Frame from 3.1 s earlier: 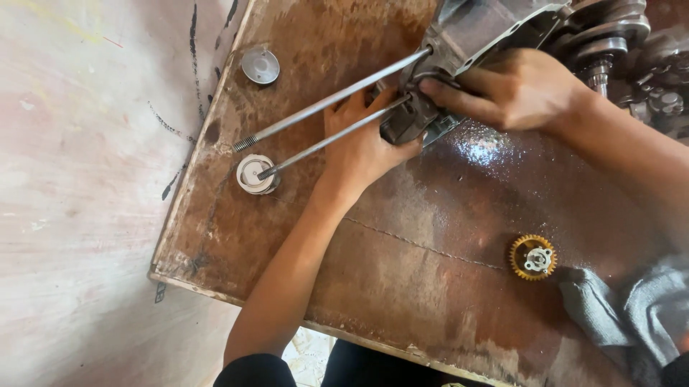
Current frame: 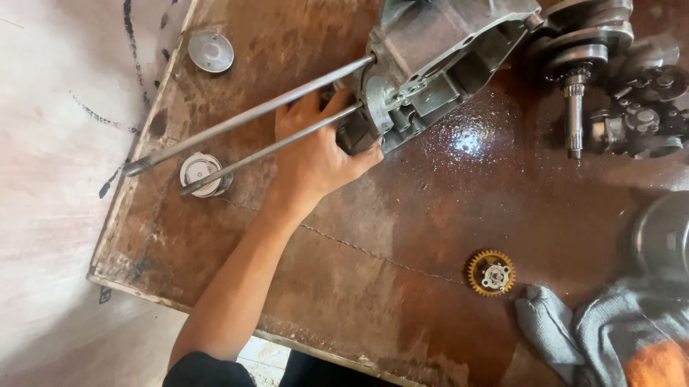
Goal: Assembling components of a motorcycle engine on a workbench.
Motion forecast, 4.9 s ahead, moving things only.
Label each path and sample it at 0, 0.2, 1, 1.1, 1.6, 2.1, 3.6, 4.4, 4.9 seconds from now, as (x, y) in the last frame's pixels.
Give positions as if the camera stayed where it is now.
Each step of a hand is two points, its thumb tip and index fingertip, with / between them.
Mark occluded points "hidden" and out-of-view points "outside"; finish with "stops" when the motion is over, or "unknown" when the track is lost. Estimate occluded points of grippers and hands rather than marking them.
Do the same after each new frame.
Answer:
small folded piece of sandpaper: hidden hidden (443, 86) (408, 115) (409, 115) hidden hidden (389, 110) hidden
left hand: (377, 145)/(355, 100) (377, 146)/(358, 94) (376, 153)/(353, 89) (376, 154)/(352, 85) (378, 161)/(355, 88) (373, 159)/(353, 86) (369, 159)/(353, 91) (372, 165)/(351, 95) (373, 161)/(355, 87)

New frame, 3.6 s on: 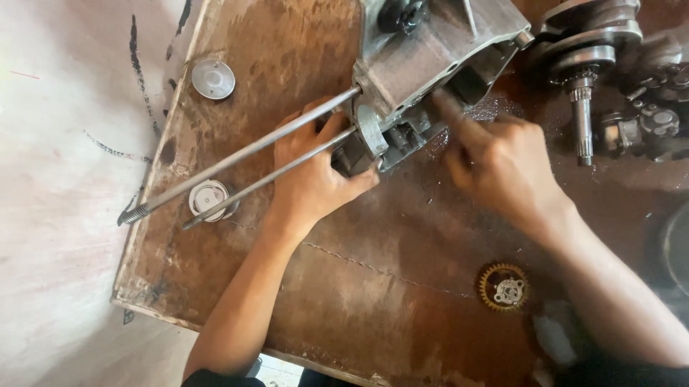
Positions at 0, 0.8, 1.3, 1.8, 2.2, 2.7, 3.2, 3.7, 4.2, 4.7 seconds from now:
small folded piece of sandpaper: hidden (390, 124) hidden hidden hidden hidden (439, 95) (435, 101) (431, 106) (428, 114)
right hand: (457, 139)/(443, 86) (426, 169)/(397, 119) (449, 160)/(431, 114) (466, 140)/(452, 93) (458, 154)/(438, 108) (466, 136)/(448, 95) (464, 133)/(450, 86) (437, 155)/(419, 107) (443, 136)/(435, 108) (441, 133)/(441, 117)

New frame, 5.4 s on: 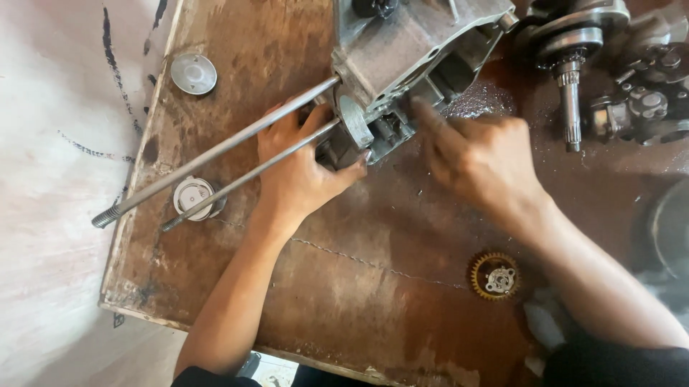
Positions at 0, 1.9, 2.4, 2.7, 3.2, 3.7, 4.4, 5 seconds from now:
grey crankcase half with two long studs: (407, 60) (423, 67) (414, 63) (414, 61) (418, 65) (416, 68) stops
small folded piece of sandpaper: hidden hidden hidden hidden (461, 111) (414, 106) (406, 130) hidden

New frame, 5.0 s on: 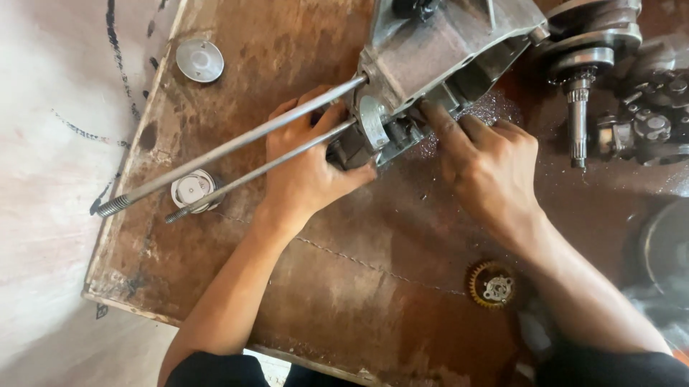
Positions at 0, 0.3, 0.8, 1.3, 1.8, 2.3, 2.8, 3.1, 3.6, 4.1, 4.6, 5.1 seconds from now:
right hand: (448, 136)/(429, 105) (458, 133)/(440, 97) (446, 133)/(434, 94) (455, 137)/(432, 97) (453, 144)/(434, 98) (450, 148)/(433, 101) (451, 128)/(443, 103) (446, 142)/(429, 103) (437, 143)/(431, 97) (444, 137)/(436, 93) (448, 140)/(436, 98) (458, 136)/(446, 94)

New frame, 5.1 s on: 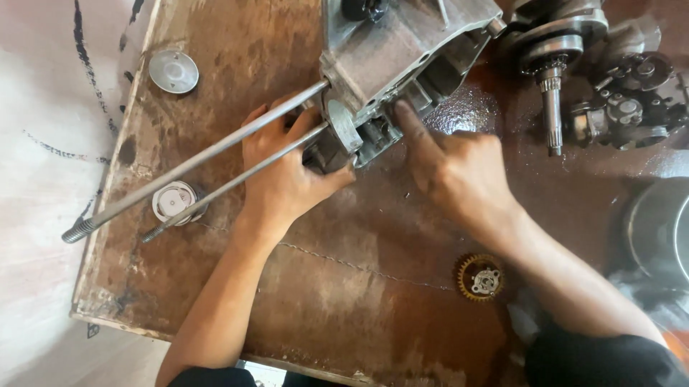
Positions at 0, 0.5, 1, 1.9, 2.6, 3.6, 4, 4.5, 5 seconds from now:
small folded piece of sandpaper: hidden hidden hidden hidden (401, 95) (398, 95) (400, 105) (412, 86) (406, 89)
right hand: (434, 134)/(418, 93) (429, 137)/(412, 90) (434, 132)/(414, 96) (432, 151)/(403, 117) (429, 128)/(403, 97) (431, 133)/(408, 90) (414, 124)/(414, 96) (432, 124)/(415, 93) (425, 133)/(412, 91)

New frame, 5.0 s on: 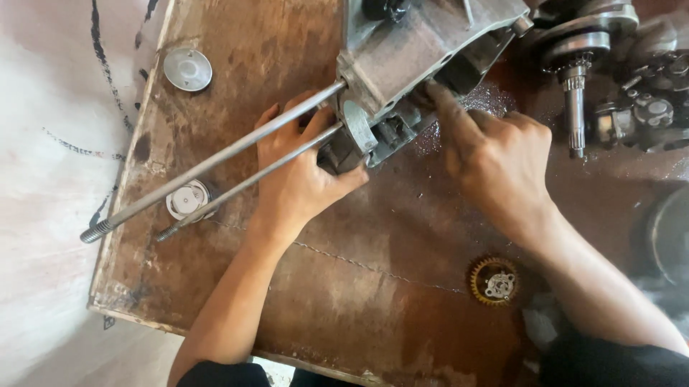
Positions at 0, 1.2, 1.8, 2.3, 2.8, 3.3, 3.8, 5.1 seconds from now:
small folded piece of sandpaper: (424, 91) (478, 111) hidden hidden hidden (437, 148) (408, 110) (435, 86)
right hand: (442, 137)/(431, 94) (498, 126)/(482, 123) outside unknown

